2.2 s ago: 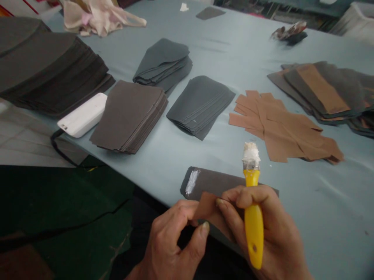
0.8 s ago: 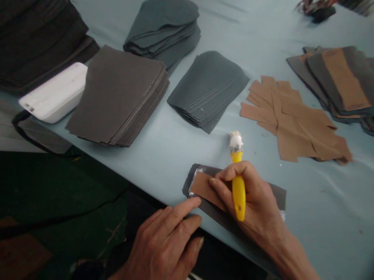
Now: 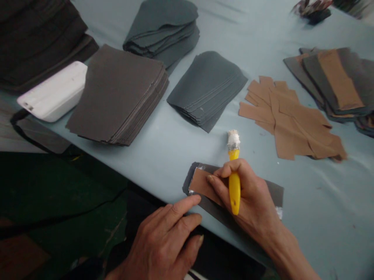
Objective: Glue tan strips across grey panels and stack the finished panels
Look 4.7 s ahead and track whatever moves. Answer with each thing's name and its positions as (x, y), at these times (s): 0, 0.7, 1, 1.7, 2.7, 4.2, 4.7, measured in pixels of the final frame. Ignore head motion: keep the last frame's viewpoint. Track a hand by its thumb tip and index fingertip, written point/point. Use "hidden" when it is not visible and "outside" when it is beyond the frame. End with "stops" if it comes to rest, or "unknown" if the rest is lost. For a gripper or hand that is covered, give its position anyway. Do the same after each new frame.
yellow-handled glue brush: (234, 173) (234, 172) (235, 172) (234, 172) (236, 172) (313, 204) (354, 209)
tan strip: (214, 191) (214, 191) (214, 191) (214, 193) (214, 192) (241, 196) (251, 198)
left hand: (191, 228)/(201, 221) (198, 220)/(206, 208) (199, 216)/(206, 205) (195, 185)/(202, 182) (196, 181)/(202, 176) (197, 182)/(203, 175) (197, 182)/(204, 174)
right hand: (212, 177)/(223, 178) (212, 176)/(222, 177) (213, 176)/(222, 178) (212, 176)/(221, 179) (213, 176)/(223, 179) (280, 200)/(292, 207) (303, 200)/(325, 212)

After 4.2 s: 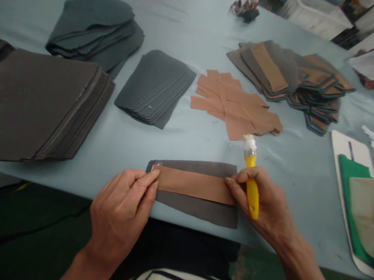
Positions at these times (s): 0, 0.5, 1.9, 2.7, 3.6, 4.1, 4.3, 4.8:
yellow-handled glue brush: (251, 177) (269, 173) (252, 173) (248, 173) (244, 171) stops
left hand: (153, 182)/(158, 174) (154, 182)/(160, 172) (153, 182)/(159, 172) (152, 182)/(157, 172) (153, 183)/(158, 173) (151, 179)/(156, 172) (149, 179)/(154, 172) (187, 199)/(198, 191)
right hand: (230, 180)/(238, 184) (239, 176)/(252, 181) (233, 177)/(238, 186) (233, 178)/(233, 187) (236, 178)/(230, 185) (234, 177)/(229, 184) stops

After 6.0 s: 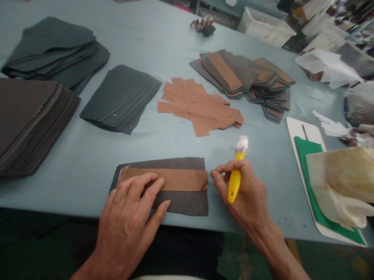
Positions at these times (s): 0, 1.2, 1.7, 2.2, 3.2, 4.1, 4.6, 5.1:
yellow-handled glue brush: (238, 169) (230, 177) (248, 174) (187, 142) (199, 147) (200, 147) (211, 158) (179, 172)
tan strip: (167, 180) (166, 181) (166, 181) (161, 177) (177, 182) (171, 182) (161, 182) (153, 185)
grey panel with dark backing: (168, 194) (168, 194) (168, 194) (168, 194) (168, 194) (168, 194) (168, 194) (155, 196)
left hand: (162, 197)/(162, 181) (163, 199)/(161, 181) (160, 197)/(161, 181) (157, 196)/(163, 181) (163, 168)/(168, 159) (165, 162)/(163, 140) (107, 157)/(117, 137) (102, 238)/(114, 233)
right hand: (214, 171)/(223, 173) (204, 179)/(212, 182) (217, 173)/(228, 174) (174, 153)/(169, 155) (186, 155)/(185, 155) (191, 155)/(188, 157) (194, 166)/(195, 164) (166, 181)/(165, 180)

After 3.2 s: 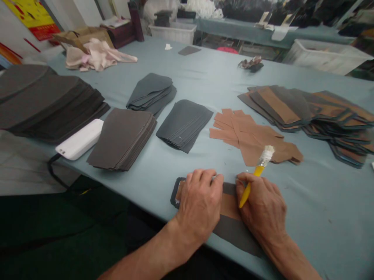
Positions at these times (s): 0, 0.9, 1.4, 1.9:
yellow-handled glue brush: (256, 176) (256, 176) (272, 191) (234, 196)
tan strip: (226, 205) (218, 203) (215, 200) (208, 201)
grey panel with dark backing: (224, 218) (224, 218) (224, 218) (208, 213)
left hand: (217, 188)/(222, 180) (218, 182)/(215, 161) (189, 170)/(190, 155) (164, 235)/(165, 234)
right hand: (240, 180)/(238, 180) (245, 181)/(241, 183) (251, 194)/(252, 192) (221, 201)/(220, 200)

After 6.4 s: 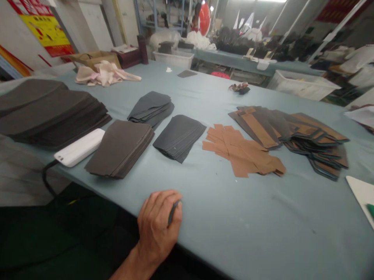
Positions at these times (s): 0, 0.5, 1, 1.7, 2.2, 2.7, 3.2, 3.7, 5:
yellow-handled glue brush: hidden hidden (330, 273) hidden hidden (226, 185) (240, 186) (276, 186) (204, 176)
dark green fabric panel: (177, 132) (177, 132) (177, 132) (177, 132) (177, 132) (184, 132) (187, 127) (209, 191) (187, 206)
left hand: (177, 202)/(182, 199) (163, 219)/(173, 219) (158, 224)/(170, 225) (160, 220)/(172, 223) (161, 166)/(164, 158) (176, 136)/(171, 132) (180, 139)/(179, 142) (195, 206)/(199, 211) (171, 210)/(177, 209)

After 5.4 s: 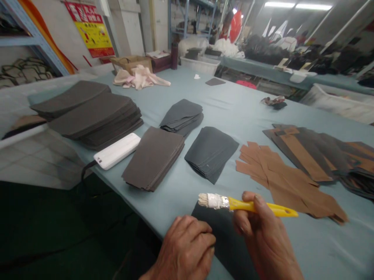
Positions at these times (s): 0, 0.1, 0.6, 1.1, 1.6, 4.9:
yellow-handled glue brush: (247, 206) (247, 204) (237, 185) (213, 160) (207, 162) (187, 188)
dark green fabric panel: (225, 241) (225, 240) (212, 222) stops
right hand: (256, 192)/(240, 200) (251, 193)/(235, 198) (231, 172)/(221, 188) (200, 154)/(201, 161) (196, 157)/(196, 160) (170, 176)/(174, 191)

